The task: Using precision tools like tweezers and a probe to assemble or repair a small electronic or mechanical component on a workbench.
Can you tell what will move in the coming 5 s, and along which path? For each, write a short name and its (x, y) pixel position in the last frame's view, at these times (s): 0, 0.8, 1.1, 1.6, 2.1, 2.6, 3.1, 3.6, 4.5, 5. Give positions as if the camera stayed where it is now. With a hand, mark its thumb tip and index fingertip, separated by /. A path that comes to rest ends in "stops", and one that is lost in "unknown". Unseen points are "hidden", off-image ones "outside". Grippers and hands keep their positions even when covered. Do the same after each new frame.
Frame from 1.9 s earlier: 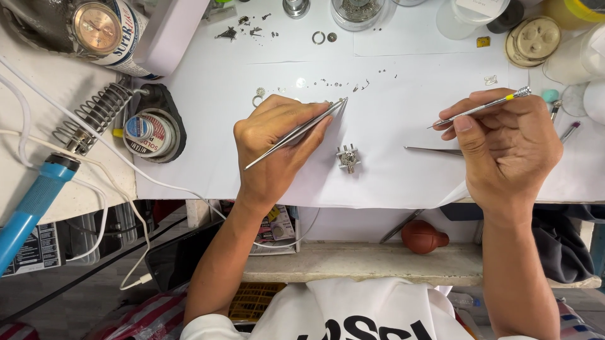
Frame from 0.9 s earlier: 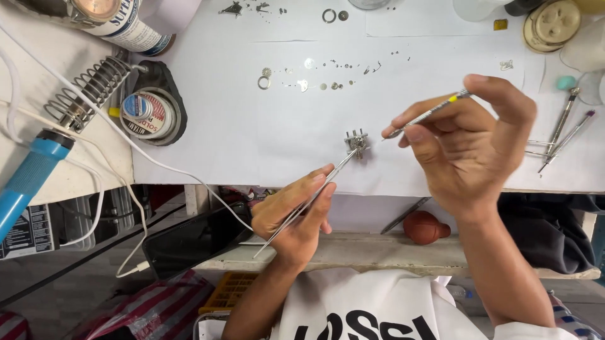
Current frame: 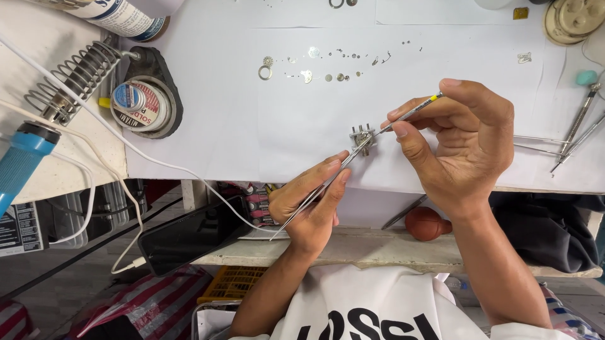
steel tweezers: (320, 189) (319, 189) (318, 189) (284, 220) (282, 157) (291, 158) (287, 161) stops
precision screwdriver with yellow band: (409, 114) (409, 112) (410, 111) (429, 104) (440, 93) (420, 104) (408, 113) (404, 117) stops
left hand: (342, 175)/(337, 167) (342, 175)/(337, 168) (341, 175)/(336, 168) (316, 203)/(306, 193) (317, 141)/(313, 120) (329, 154)/(331, 144) stops
right hand: (398, 123)/(446, 92) (398, 120)/(446, 89) (395, 121)/(450, 88) (416, 114)/(473, 83) (423, 104)/(489, 58) (404, 117)/(466, 77) (394, 122)/(446, 87) (393, 124)/(441, 99) stops

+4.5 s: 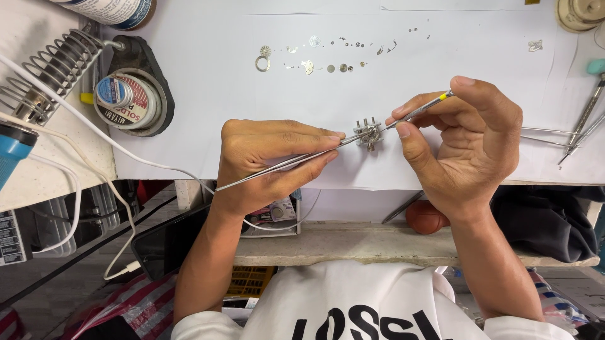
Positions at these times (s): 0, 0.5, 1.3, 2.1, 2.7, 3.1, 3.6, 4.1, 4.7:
right hand: (403, 120)/(459, 90) (401, 120)/(455, 90) (399, 119)/(452, 88) (398, 122)/(448, 92) (397, 123)/(447, 98) stops

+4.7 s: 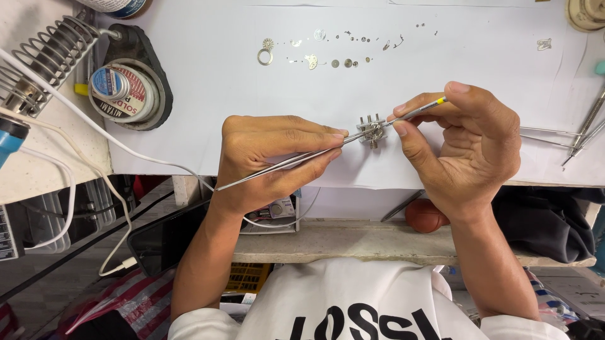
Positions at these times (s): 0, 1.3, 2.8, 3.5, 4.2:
steel tweezers: (293, 161) (293, 161) (295, 160) (388, 267) (548, 178)
precision screwdriver with yellow band: (414, 112) (415, 112) (556, 93) (490, 90) (490, 87)
left hand: (338, 152)/(341, 140) (338, 151)/(342, 140) (339, 155)/(337, 146) (425, 259)/(425, 250) (438, 179)/(435, 148)
right hand: (399, 121)/(455, 96) (399, 122)/(455, 94) (538, 97)/(586, 70) (516, 91)/(506, 95) (458, 182)/(472, 162)

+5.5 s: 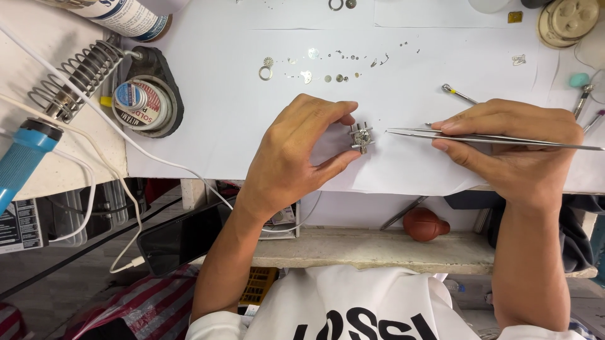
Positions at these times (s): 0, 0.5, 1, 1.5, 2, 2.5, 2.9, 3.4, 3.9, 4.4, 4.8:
steel tweezers: (495, 139) (494, 138) (493, 140) (495, 144) (482, 142) (481, 142) (481, 143) (486, 154) (463, 163) stops
left hand: (362, 148)/(352, 110) (360, 147)/(352, 110) (361, 147)/(351, 110) (356, 145)/(352, 113) (354, 147)/(348, 116) (352, 146)/(349, 117) (353, 145)/(349, 115) (352, 146)/(352, 134) stops
right hand: (431, 140)/(447, 129) (431, 137)/(446, 128) (429, 139)/(446, 129) (435, 141)/(457, 138) (425, 138)/(440, 134) (426, 138)/(440, 136) (426, 139)/(441, 135) (427, 133)/(445, 126) (414, 138)/(430, 137) (419, 137)/(435, 140) (418, 134)/(433, 137)

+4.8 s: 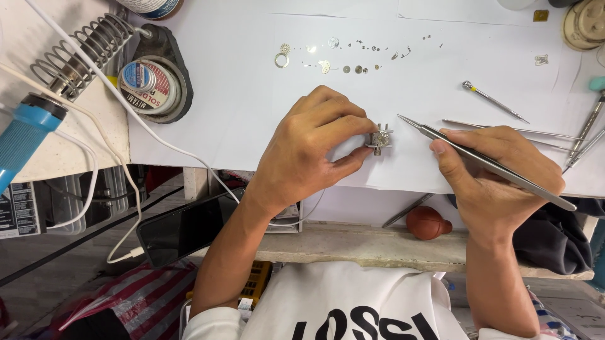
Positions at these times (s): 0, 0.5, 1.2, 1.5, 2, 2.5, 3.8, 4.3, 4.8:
steel tweezers: (487, 161) (482, 161) (449, 202) (447, 201) (444, 200) (447, 201) (471, 197) (490, 188) (490, 174)
right hand: (437, 131)/(453, 134) (434, 131)/(450, 133) (425, 179)/(438, 183) (421, 177)/(434, 180) (418, 176)/(431, 179) (420, 175)/(434, 179) (433, 170)/(455, 173) (445, 152)/(464, 154) (440, 144)/(458, 148)

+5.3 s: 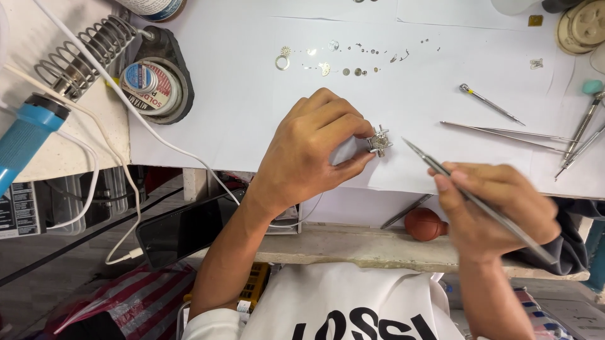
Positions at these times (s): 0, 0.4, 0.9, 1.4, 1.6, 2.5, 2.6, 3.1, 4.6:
steel tweezers: (479, 201) (437, 203) (437, 203) (438, 203) (439, 204) (455, 200) (458, 203) (449, 198) (435, 203)
metal holder with watch movement: (379, 142) (380, 141) (380, 141) (381, 141) (380, 141) (367, 116) (368, 120) (370, 125) (379, 141)
left hand: (374, 145)/(364, 138) (374, 145)/(362, 140) (374, 145)/(362, 140) (375, 144)/(363, 139) (374, 146)/(363, 139) (356, 128)/(353, 116) (355, 128)/(353, 119) (354, 131)/(356, 124) (374, 147)/(365, 137)
right hand: (442, 175)/(459, 178) (414, 182)/(429, 184) (413, 181)/(426, 182) (414, 180)/(427, 184) (415, 180)/(429, 185) (418, 171)/(433, 174) (419, 174)/(433, 179) (410, 171)/(425, 175) (413, 181)/(425, 185)

